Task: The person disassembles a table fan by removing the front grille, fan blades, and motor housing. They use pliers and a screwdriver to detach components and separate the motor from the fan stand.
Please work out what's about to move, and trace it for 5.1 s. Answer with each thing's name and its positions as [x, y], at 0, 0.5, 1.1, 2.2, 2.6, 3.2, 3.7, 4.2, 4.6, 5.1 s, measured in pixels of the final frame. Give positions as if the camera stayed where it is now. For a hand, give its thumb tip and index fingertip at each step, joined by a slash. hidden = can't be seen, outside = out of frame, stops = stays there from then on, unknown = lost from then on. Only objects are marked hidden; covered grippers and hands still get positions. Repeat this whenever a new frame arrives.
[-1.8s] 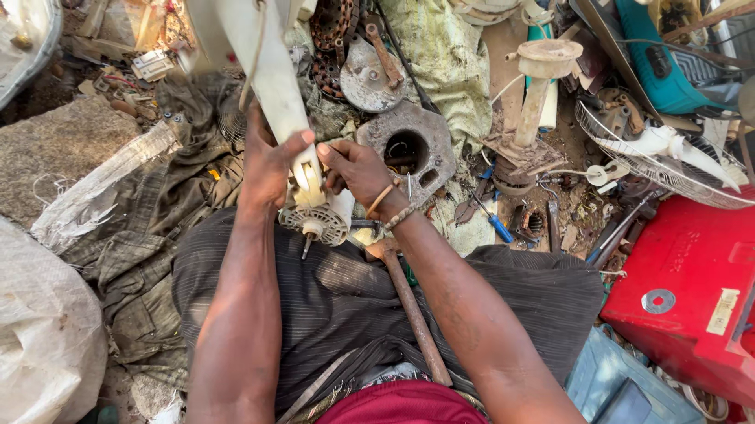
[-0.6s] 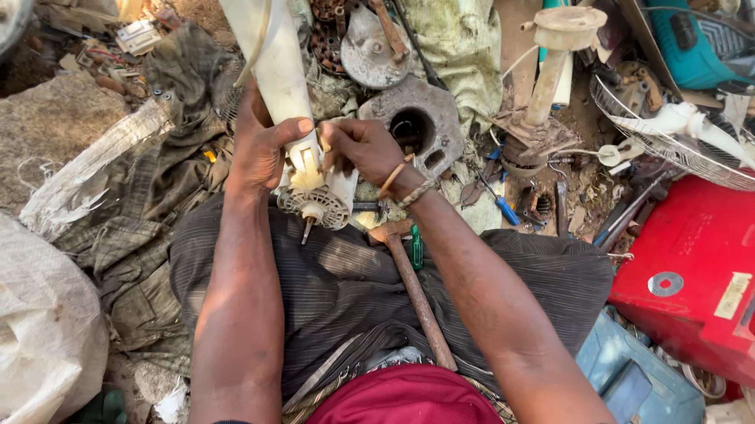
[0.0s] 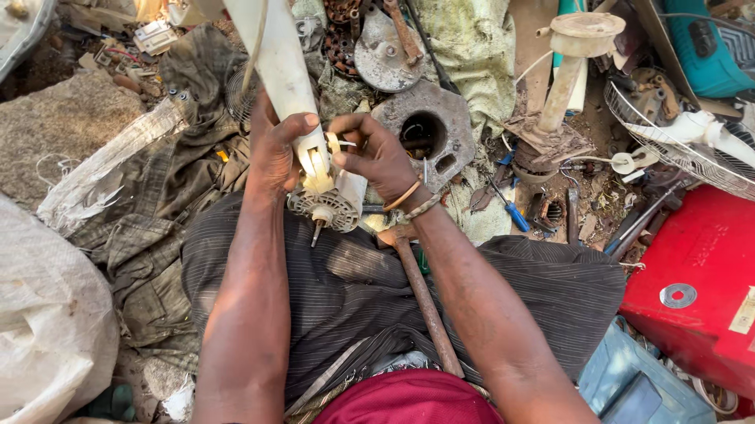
white plastic fan stand: [278, 57] [285, 60] [286, 61] [286, 37] [300, 35] [269, 57] [259, 58] [282, 66] [286, 55] [340, 60]
white fan motor housing: [330, 200] [334, 202] [332, 204] [338, 186] [347, 183] [348, 165] [343, 165] [347, 168] [340, 179] [352, 198]
small cream plastic knob: [335, 144] [338, 147] [338, 146] [433, 119] hidden hidden hidden hidden hidden hidden
left hand: [311, 121]/[289, 71] [315, 121]/[293, 75] [314, 121]/[295, 73] [323, 108]/[300, 66] [339, 102]/[308, 55] [324, 87]/[296, 67] [304, 84]/[293, 78] [313, 114]/[316, 72] [314, 96]/[314, 79] [360, 127]/[357, 102]
right hand: [336, 150]/[331, 131] [334, 133]/[332, 138] [341, 138]/[339, 140] [442, 114]/[436, 95] [360, 171]/[380, 126] [321, 180]/[337, 150] [314, 180]/[328, 154] [335, 180]/[344, 151] [339, 151]/[337, 147] [359, 181]/[380, 149]

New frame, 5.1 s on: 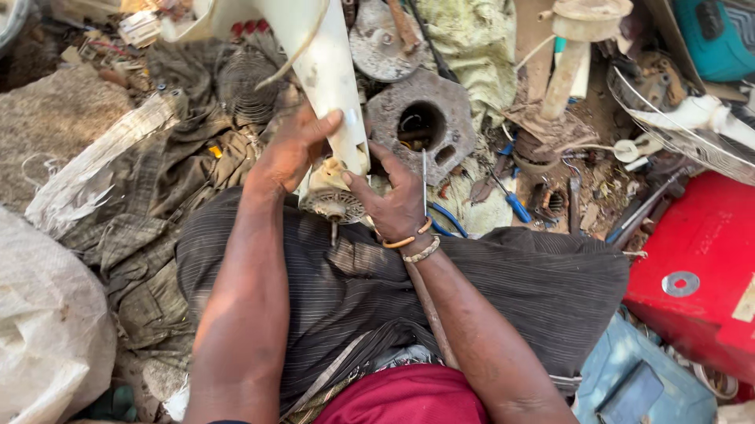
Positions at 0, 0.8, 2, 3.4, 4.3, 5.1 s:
white plastic fan stand: [316, 47] [409, 65] [444, 65] [438, 75] [431, 75] [204, 48]
white fan motor housing: [336, 194] [354, 176] [355, 164] [356, 163] [352, 164] [355, 191]
green-handled screwdriver: [425, 206] [471, 217] [476, 245] [484, 224] [478, 223] [457, 252]
left hand: [339, 119]/[339, 91] [448, 164]/[417, 119] [452, 152]/[435, 138] [451, 144]/[429, 130] [449, 144]/[424, 130] [299, 137]/[301, 128]
right hand: [342, 176]/[364, 142] [459, 230]/[471, 220] [477, 262]/[484, 247] [486, 242]/[487, 221] [490, 244]/[493, 237] [464, 280]/[447, 270]

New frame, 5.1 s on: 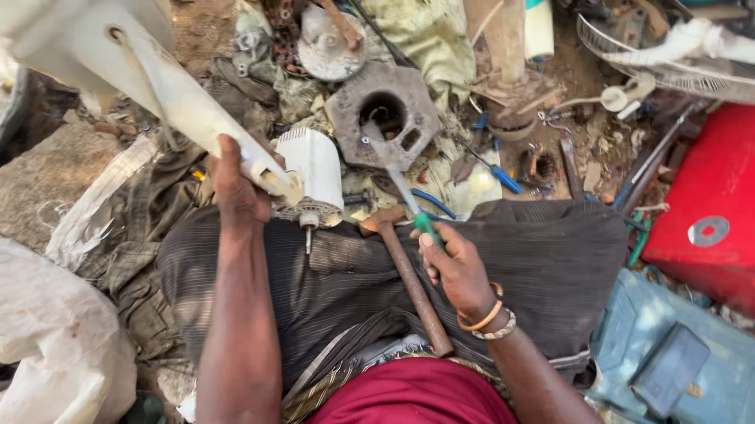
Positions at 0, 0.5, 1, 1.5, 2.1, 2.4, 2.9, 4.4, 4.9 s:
white plastic fan stand: [147, 77] [166, 86] [296, 76] [243, 87] [250, 76] [264, 78] [277, 78] hidden hidden
white fan motor housing: [309, 174] [350, 170] [382, 201] [379, 184] [376, 177] [382, 189] [387, 201] hidden hidden
green-handled screwdriver: [418, 214] [407, 201] [401, 205] [456, 190] [372, 170] [408, 198] [443, 166] stops
left hand: [240, 133]/[252, 129] [219, 170]/[255, 119] [330, 139]/[324, 117] [275, 146]/[296, 97] [277, 140]/[301, 95] [284, 133]/[309, 100] [325, 133]/[317, 122] unknown
right hand: [425, 239]/[414, 234] [410, 227]/[398, 216] [406, 224]/[404, 212] [419, 191]/[443, 176] [349, 174]/[360, 166] [395, 203]/[400, 194] [468, 175]/[469, 167] [485, 163]/[487, 152] [484, 159]/[480, 151]

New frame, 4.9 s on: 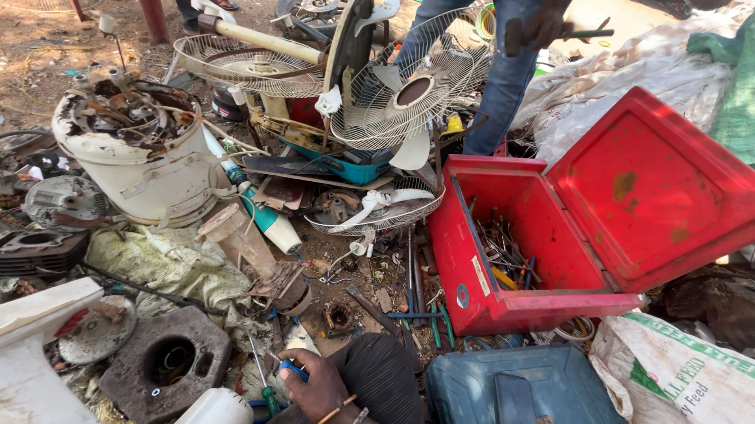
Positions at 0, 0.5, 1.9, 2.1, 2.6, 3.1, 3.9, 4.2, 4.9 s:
white plastic fan stand: hidden hidden [51, 374] [60, 374] [63, 366] [58, 383] [45, 388] [62, 373] [49, 322]
white fan motor housing: hidden hidden outside outside outside outside outside outside [220, 407]
blue-handled screwdriver: [289, 367] [183, 423] [175, 417] [177, 409] [177, 404] [285, 381] [553, 121] [499, 210] outside
thin rusty metal rod: hidden hidden hidden hidden hidden hidden [566, 81] [516, 119] outside
right hand: [283, 367]/[283, 358] outside outside outside/[155, 422] outside/[166, 416] [267, 344]/[270, 338] [582, 67]/[568, 76] [517, 153]/[507, 162] outside

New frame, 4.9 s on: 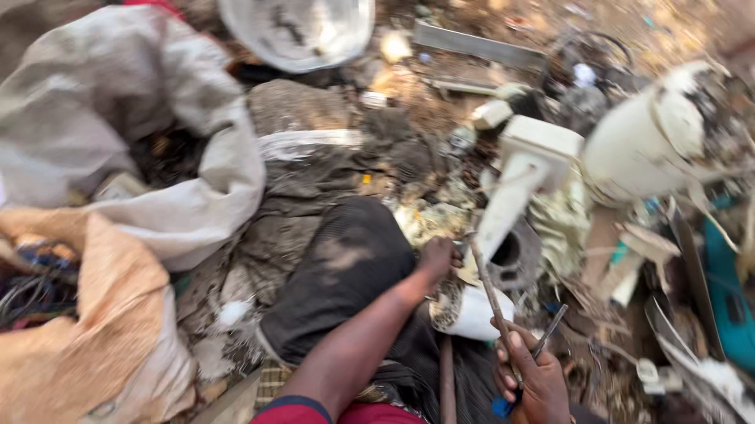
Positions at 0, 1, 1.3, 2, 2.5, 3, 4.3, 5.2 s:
white plastic fan stand: [519, 183] [514, 201] [514, 201] [503, 206] [469, 191] [464, 185] [581, 251] [517, 212]
white fan motor housing: [474, 313] [470, 332] [470, 332] [465, 331] [465, 341] [464, 339] [502, 342] [496, 337]
blue-handled screwdriver: [525, 365] [555, 411] [557, 380] [562, 370] stops
left hand: [448, 240]/[455, 253] [146, 154]/[156, 157] [397, 211]/[395, 198] [519, 261]/[507, 248] [490, 230]/[480, 224] [470, 241]/[462, 238] [510, 347]/[529, 306] [529, 318]/[515, 320]
right hand: [514, 335]/[497, 322] [563, 375]/[545, 365] [569, 365]/[573, 360] [445, 331]/[482, 311] [450, 326]/[479, 311] [489, 280]/[492, 275] [579, 287]/[548, 292] [509, 264]/[543, 235]

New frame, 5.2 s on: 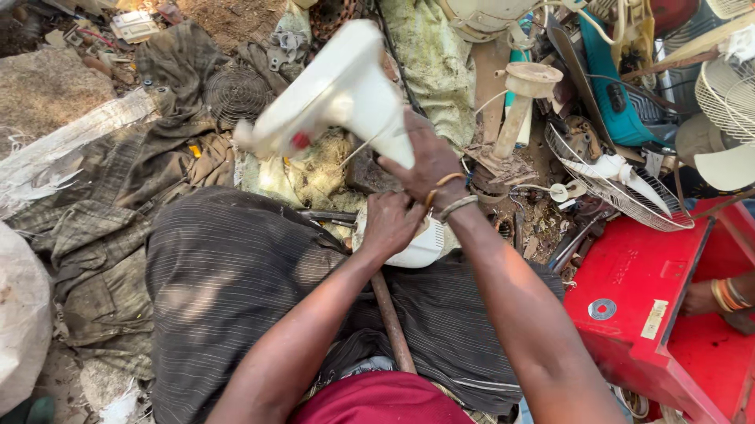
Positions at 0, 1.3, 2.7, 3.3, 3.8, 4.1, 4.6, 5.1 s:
white plastic fan stand: [360, 104] [409, 66] [466, 121] [466, 121] [466, 121] [466, 121] [464, 128] [481, 169]
white fan motor housing: [403, 233] [371, 238] [383, 233] [440, 262] [440, 262] [440, 262] [423, 265] [414, 260]
blue-handled metal snips: hidden hidden [471, 193] [565, 255] [498, 255] [515, 264] [492, 254] [478, 251]
left hand: [425, 206]/[415, 210] [374, 185]/[372, 196] [351, 173]/[347, 182] [458, 239]/[448, 218] [466, 269]/[457, 270] [391, 188]/[377, 177] [404, 227]/[393, 167] [406, 240]/[420, 182]
right hand: [383, 161]/[407, 105] [367, 107]/[425, 91] [450, 222]/[440, 203] [618, 251]/[583, 223] [493, 296]/[473, 250] [481, 294]/[471, 245] [474, 280]/[463, 239] [469, 288]/[454, 246]

